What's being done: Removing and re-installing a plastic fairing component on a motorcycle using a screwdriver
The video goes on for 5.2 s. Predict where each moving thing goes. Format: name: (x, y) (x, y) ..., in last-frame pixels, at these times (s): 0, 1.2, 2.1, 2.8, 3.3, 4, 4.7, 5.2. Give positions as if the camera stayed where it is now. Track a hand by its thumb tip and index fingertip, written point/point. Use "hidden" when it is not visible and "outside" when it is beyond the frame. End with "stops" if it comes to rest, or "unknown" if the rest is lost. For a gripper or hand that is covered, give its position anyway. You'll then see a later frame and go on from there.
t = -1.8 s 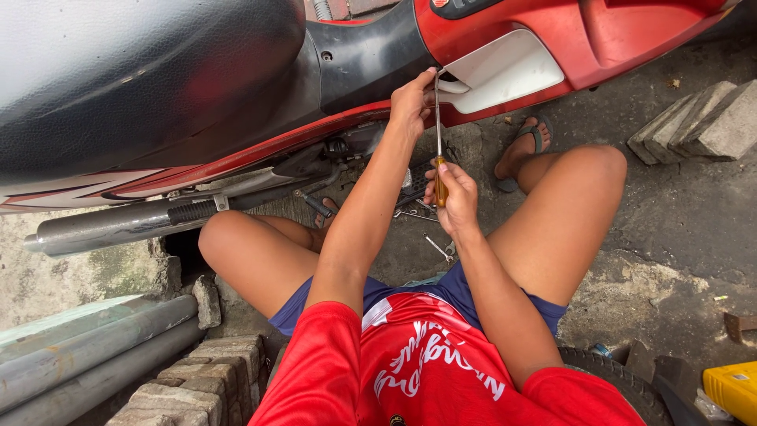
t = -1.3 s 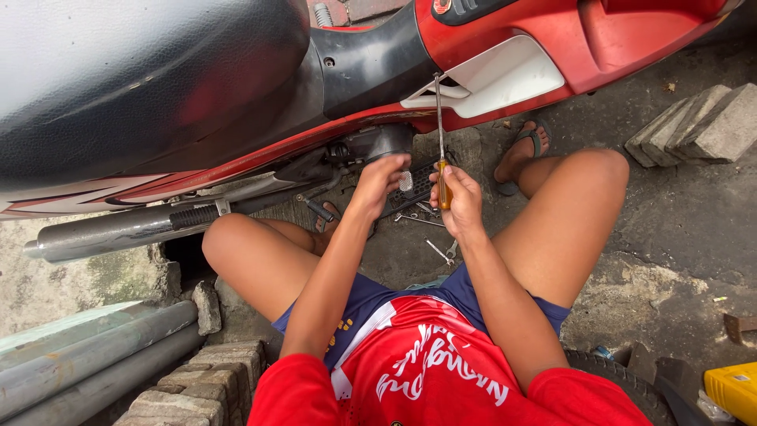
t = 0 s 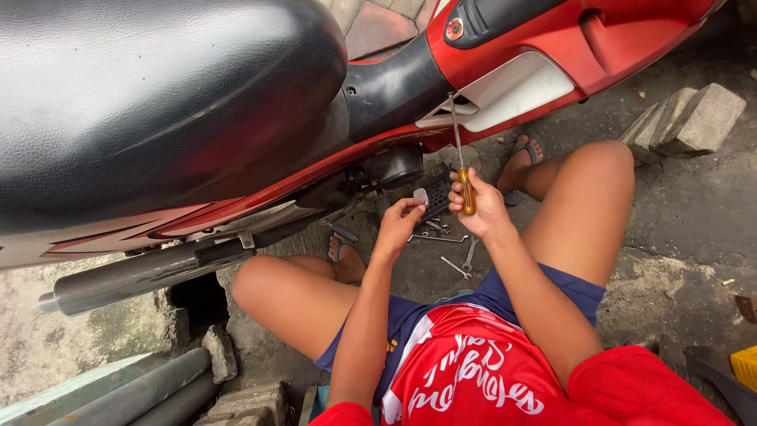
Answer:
left hand: (424, 208)/(424, 202) (474, 206)/(468, 206) (470, 205)/(469, 204) (474, 201)/(466, 202) (470, 203)/(461, 203) (467, 198)/(467, 204) stops
right hand: (469, 167)/(452, 176) (457, 177)/(457, 181) (472, 168)/(455, 173) (457, 181)/(455, 175) (455, 185)/(457, 177) (459, 181)/(454, 174) (460, 180)/(453, 179) (466, 176)/(452, 178)

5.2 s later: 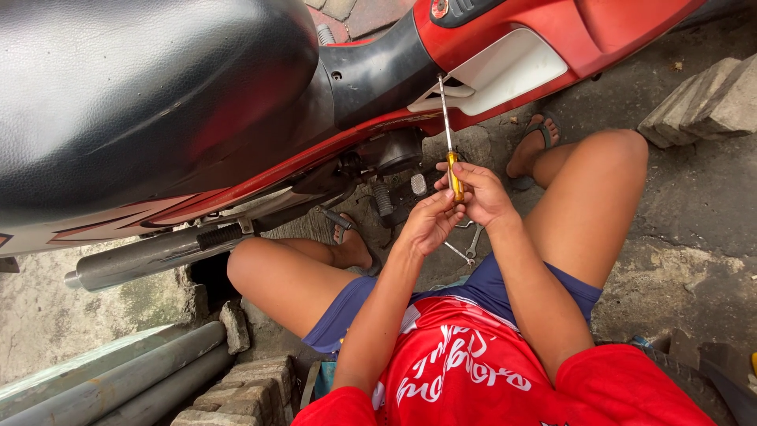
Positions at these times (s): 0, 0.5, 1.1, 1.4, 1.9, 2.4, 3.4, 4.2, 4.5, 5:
yellow-handled screwdriver: (450, 142) (450, 144) (444, 165) (425, 193) (445, 225) (451, 223) (446, 212) (438, 203) (438, 202) (436, 196)
left hand: (453, 191)/(458, 191) (457, 189)/(460, 193) (425, 213)/(426, 212) (387, 214)/(388, 205) (406, 218)/(401, 210) (404, 221)/(396, 215) stops
right hand: (452, 166)/(439, 167) (456, 158)/(440, 172) (444, 193)/(435, 188) (448, 215)/(441, 209) (469, 228)/(472, 231) (460, 232)/(467, 235) (453, 221)/(456, 225) (442, 213)/(447, 218) (442, 211)/(445, 216) (442, 199)/(443, 203)

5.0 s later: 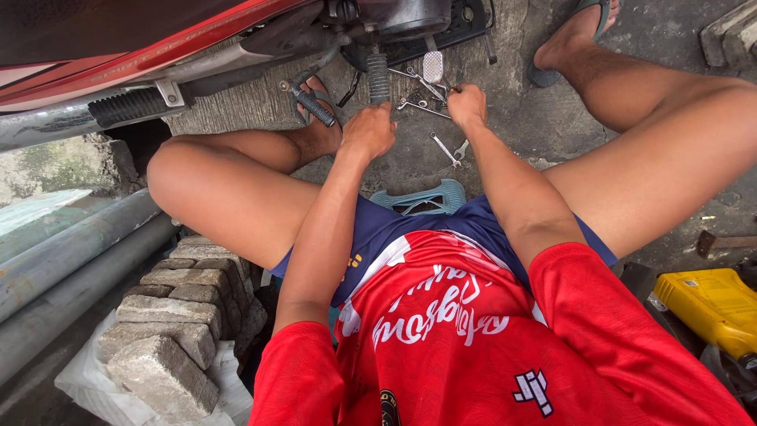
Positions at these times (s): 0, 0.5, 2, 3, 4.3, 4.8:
yellow-handled screwdriver: (445, 88) (447, 88) (446, 118) (449, 126) (448, 123) (448, 116)
right hand: (451, 94)/(450, 98) (453, 96)/(449, 97) (458, 131)/(461, 134) (460, 140)/(462, 143) (461, 134)/(462, 136) (458, 128)/(459, 132)

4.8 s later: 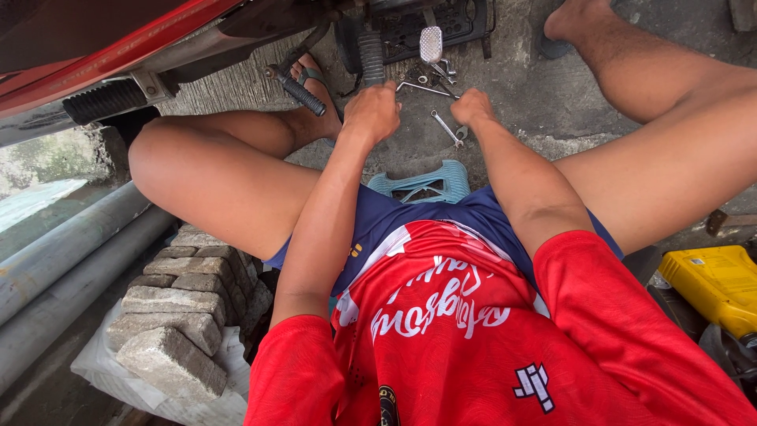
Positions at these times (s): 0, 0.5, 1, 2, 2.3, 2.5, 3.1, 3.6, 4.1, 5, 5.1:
yellow-handled screwdriver: (450, 92) (446, 94) (446, 92) (444, 96) (436, 102) (431, 96) hidden hidden hidden hidden hidden
left hand: (397, 107)/(391, 97) (397, 107)/(390, 98) (394, 109)/(387, 99) (392, 108)/(386, 99) (388, 110)/(384, 96) (383, 109)/(378, 101) (381, 128)/(373, 122) (374, 137)/(367, 134) stops
right hand: (460, 106)/(462, 110) (460, 109)/(464, 111) (458, 106)/(460, 109) (453, 110)/(458, 111) (448, 113)/(451, 116) (440, 107)/(448, 105) (422, 101)/(416, 99) (418, 111)/(408, 91) (420, 106)/(417, 97) (410, 92)/(414, 82) (410, 90)/(415, 77)

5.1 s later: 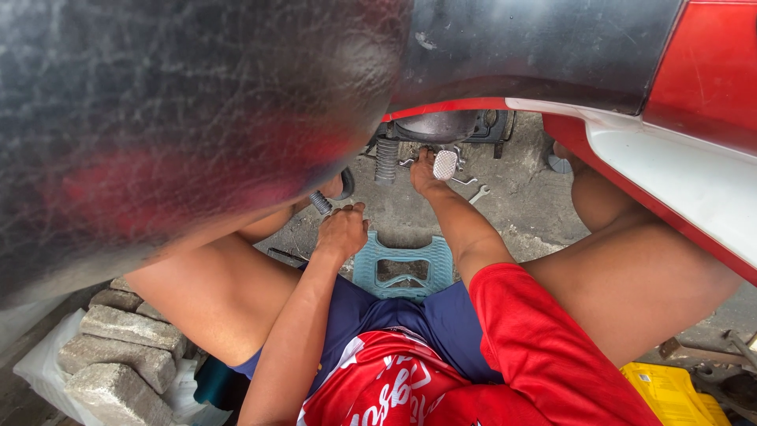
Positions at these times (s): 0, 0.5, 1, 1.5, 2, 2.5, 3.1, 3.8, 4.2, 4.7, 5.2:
yellow-handled screwdriver: hidden hidden hidden (475, 199) (487, 222) (520, 223) (507, 216) (449, 192) (438, 206) (490, 171) (487, 169)
small metal screw: hidden hidden hidden hidden hidden (411, 309) (416, 340) (403, 273) (394, 250) (390, 241) (392, 230)
left hand: (366, 223)/(360, 209) (371, 223)/(365, 212) (367, 231)/(364, 222) (397, 263)/(400, 240) (418, 304)/(426, 294) (407, 312)/(418, 300) (409, 341)/(419, 317) (398, 283)/(407, 264) (391, 253)/(395, 240) (385, 242)/(390, 234) (390, 234)/(395, 220)
right hand: (414, 160)/(422, 148) (432, 173)/(437, 168) (453, 211)/(457, 202) (451, 320)/(434, 285) (435, 322)/(426, 286) (453, 320)/(450, 288) (450, 314)/(444, 286) (438, 292)/(429, 277) (440, 277)/(439, 267) (463, 265)/(465, 254) (461, 261)/(462, 251)

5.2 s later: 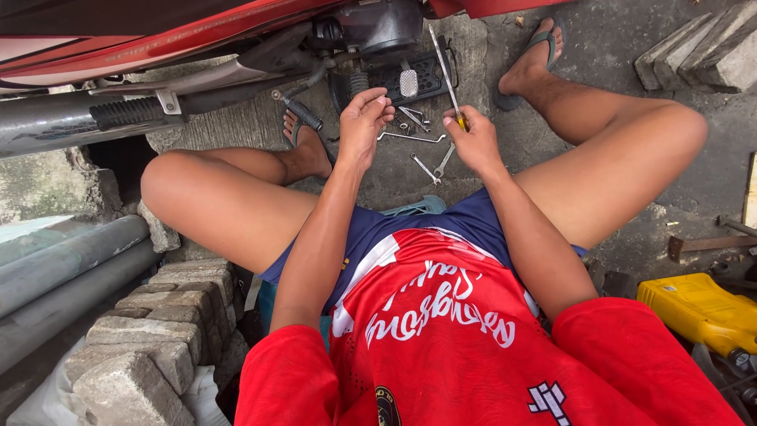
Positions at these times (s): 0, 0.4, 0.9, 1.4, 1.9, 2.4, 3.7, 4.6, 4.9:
yellow-handled screwdriver: (451, 89) (447, 88) (436, 109) (429, 167) (414, 161) (414, 161) hidden (490, 138) (487, 129)
small metal screw: (383, 98) (390, 101) hidden hidden hidden hidden hidden (399, 120) (403, 117)
left hand: (382, 99)/(383, 90) (389, 101)/(383, 96) (386, 114)/(393, 107) (374, 98)/(380, 92) (377, 96)/(375, 90) (371, 101)/(369, 99) (388, 130)/(382, 128) (403, 132)/(401, 126) (410, 125)/(413, 116)
right hand: (449, 121)/(447, 115) (446, 120)/(448, 119) (448, 132)/(434, 126) (452, 176)/(455, 174) (432, 160)/(420, 144) (418, 144)/(409, 130) (416, 157)/(416, 156) (463, 142)/(454, 134) (459, 142)/(453, 132)

